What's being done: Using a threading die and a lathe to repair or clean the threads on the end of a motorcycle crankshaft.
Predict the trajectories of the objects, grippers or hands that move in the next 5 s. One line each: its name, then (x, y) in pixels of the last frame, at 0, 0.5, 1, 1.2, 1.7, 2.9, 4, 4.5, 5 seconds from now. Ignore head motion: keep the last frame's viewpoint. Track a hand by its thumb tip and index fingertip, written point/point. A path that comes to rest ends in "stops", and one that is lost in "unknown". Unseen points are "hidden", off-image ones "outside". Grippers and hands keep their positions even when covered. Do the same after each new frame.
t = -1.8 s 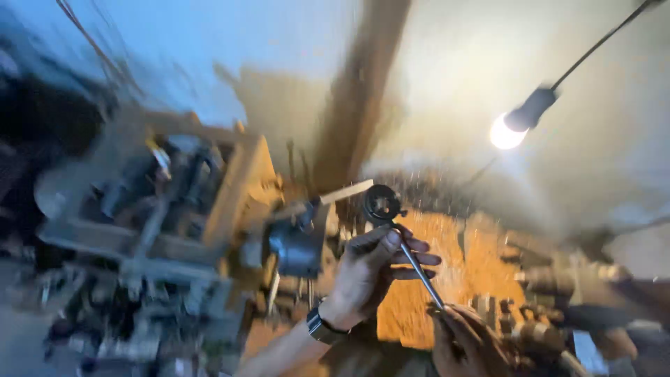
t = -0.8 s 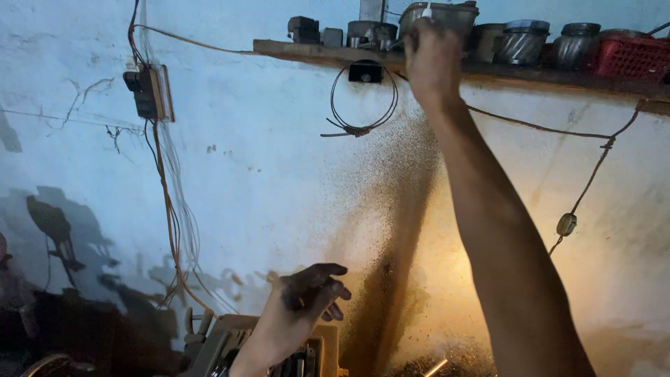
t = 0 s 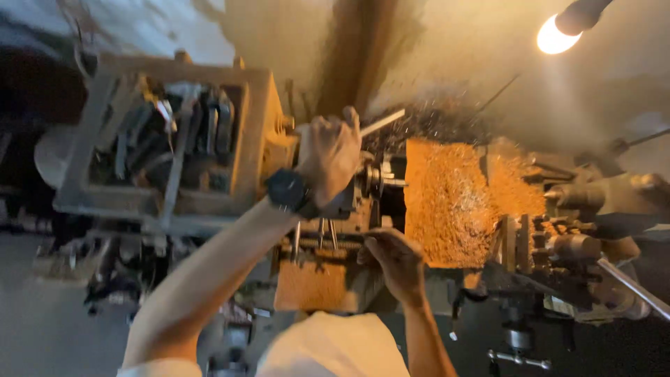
T-handle chuck key: (345, 139) (337, 143) (341, 142) (343, 140) (332, 148) (302, 238) (308, 229) stops
motorcycle crankshaft with connecting rod: (375, 180) (375, 180) (375, 180) (375, 180) (375, 180) (374, 172) (457, 228) (436, 253) (412, 258)
left hand: (349, 143)/(339, 122) (341, 149)/(340, 140) (343, 151)/(341, 141) (343, 144)/(333, 116) (342, 154)/(327, 151) (318, 264)/(318, 256) (448, 236)/(432, 192) (416, 238)/(433, 204) (399, 230)/(416, 239)
right hand: (373, 246)/(367, 238) (427, 272)/(419, 269) (427, 280)/(421, 275) (450, 264)/(452, 255) (437, 138)/(442, 128) (397, 180)/(386, 174) (494, 215)/(448, 205) (489, 242)/(435, 219) (441, 282)/(450, 257)

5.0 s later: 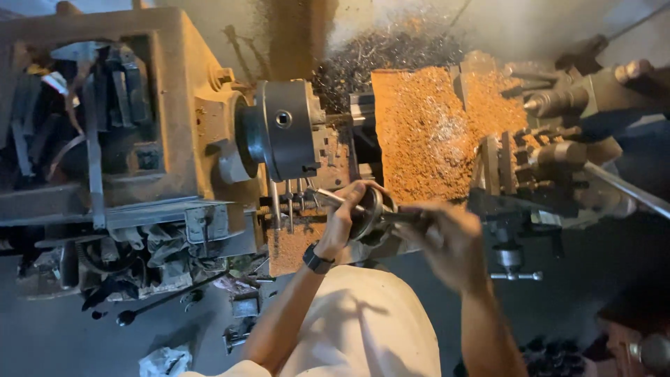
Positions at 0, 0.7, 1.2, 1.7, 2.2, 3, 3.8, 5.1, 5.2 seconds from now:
motorcycle crankshaft with connecting rod: (371, 214) (356, 246) (343, 212) (358, 241) (356, 231) (346, 221) (348, 228) (349, 232) (343, 232)
left hand: (358, 184)/(379, 189) (384, 177)/(405, 215) (333, 223)/(337, 158) (325, 206)/(348, 185) (316, 208)/(336, 185) (315, 200)/(338, 180) (316, 195)/(341, 179) (311, 206)/(343, 187) (309, 205)/(340, 187)
right hand: (404, 233)/(412, 204) (377, 273)/(375, 250) (385, 195)/(400, 182) (388, 171)/(384, 156) (382, 193)/(375, 195) (370, 198)/(352, 202) (394, 186)/(393, 181) (379, 232)/(371, 234) (377, 269)/(367, 269)

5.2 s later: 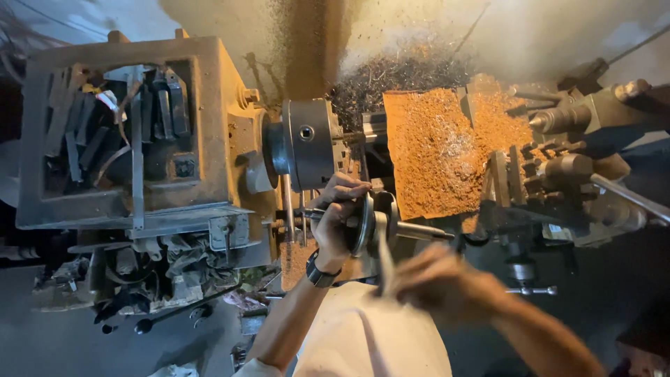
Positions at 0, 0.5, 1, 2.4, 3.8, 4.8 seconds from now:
motorcycle crankshaft with connecting rod: (375, 224) (378, 236) (376, 236) (376, 240) (373, 234) (363, 224)
left hand: (339, 206)/(365, 190) (337, 212)/(365, 200) (336, 217)/(363, 202) (338, 216)/(366, 205) (337, 214)/(362, 203) (334, 208)/(353, 197)
right hand: (401, 266)/(391, 266) (394, 239)/(393, 240) (385, 257)/(374, 258) (394, 235)/(390, 241) (410, 203)/(393, 193) (405, 238)/(394, 227)

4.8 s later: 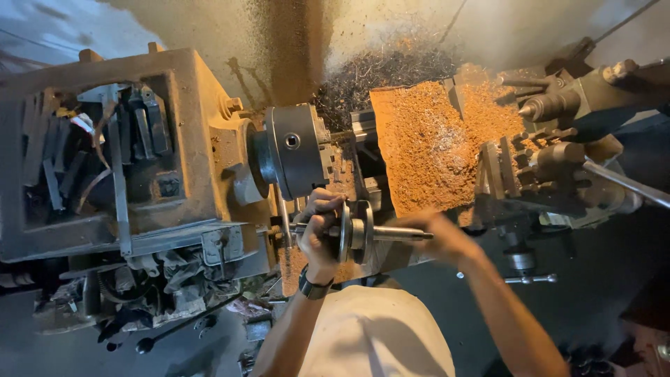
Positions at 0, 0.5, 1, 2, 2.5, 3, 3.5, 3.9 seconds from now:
T-handle chuck key: (284, 218) (284, 218) (284, 218) (284, 218) (281, 212) (245, 224) (283, 106) (283, 125)
motorcycle crankshaft with connecting rod: (355, 231) (366, 231) (369, 238) (390, 206) (397, 195) (399, 174) (396, 148) (379, 140)
left hand: (323, 217)/(342, 205) (336, 220)/(353, 206) (336, 222)/(353, 205) (331, 225)/(321, 215) (299, 229)/(298, 233) (254, 214)/(247, 227) (303, 106)/(282, 105) (271, 134)/(267, 127)
right hand: (400, 240)/(387, 229) (384, 287)/(368, 287) (379, 273)/(371, 268) (415, 190)/(381, 180) (422, 173)/(387, 176) (423, 153)/(388, 154) (420, 131)/(387, 130) (401, 121)/(373, 124)

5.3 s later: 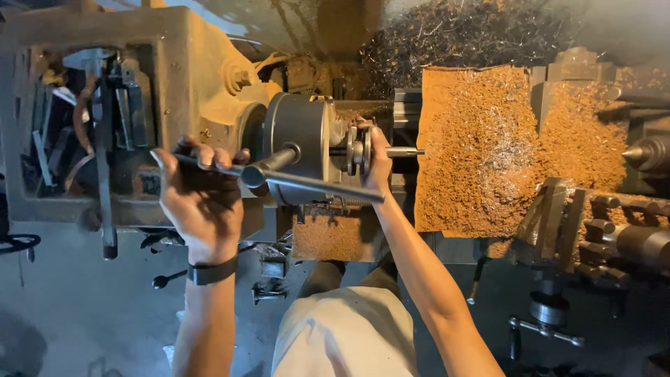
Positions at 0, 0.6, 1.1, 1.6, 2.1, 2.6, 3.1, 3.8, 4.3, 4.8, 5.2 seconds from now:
round die holder with handle: hidden hidden hidden hidden hidden hidden hidden hidden (297, 247) (418, 229) (437, 162)
T-handle chuck key: (256, 175) (260, 142) (266, 128) (268, 174) (282, 123) (285, 134) (271, 153) stops
left hand: (152, 154)/(187, 145) (234, 49)/(249, 62) (223, 68)/(246, 78) (228, 216)/(184, 164) (246, 142)/(243, 133) (262, 128)/(250, 117) (117, 209)/(105, 195) outside (267, 320)/(280, 310) (414, 250)/(414, 230) (426, 198)/(429, 189)
right hand: (375, 130)/(360, 126) (381, 131)/(369, 126) (244, 162)/(281, 137) (294, 145)/(281, 148) (314, 138)/(359, 111) (304, 151)/(360, 145) unknown

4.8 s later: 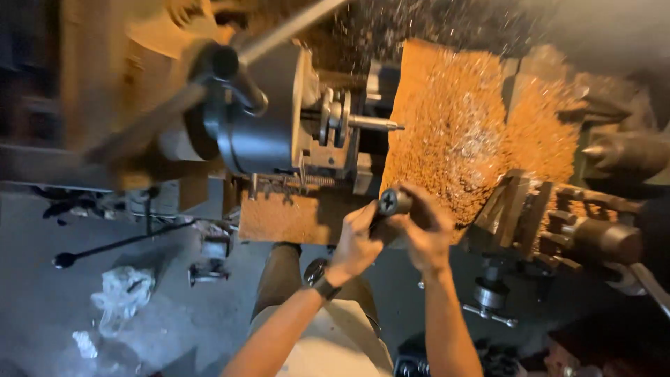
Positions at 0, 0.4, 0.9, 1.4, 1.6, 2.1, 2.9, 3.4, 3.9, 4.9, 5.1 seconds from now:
round die holder with handle: (392, 204) (415, 135) (411, 131) (412, 131) (413, 129) (410, 133) (414, 130) (416, 116) (403, 119) (397, 126) (402, 119)
left hand: (386, 226)/(388, 205) (398, 173)/(401, 164) (393, 173)/(398, 161) (408, 188)/(411, 182) (419, 185)/(423, 183) (398, 182)/(403, 171) (423, 170)/(428, 178) (420, 144)/(422, 108) (246, 46)/(201, 27) (221, 27)/(200, 74) (221, 33)/(203, 72)
right hand: (391, 217)/(404, 184) (410, 142)/(427, 114) (404, 140)/(416, 109) (408, 135)/(415, 106) (418, 127)/(415, 108) (413, 139)/(419, 109) (419, 128)/(412, 116) (434, 113)/(427, 115) (406, 82)/(411, 87) (392, 64)/(394, 70) (406, 94)/(387, 111)

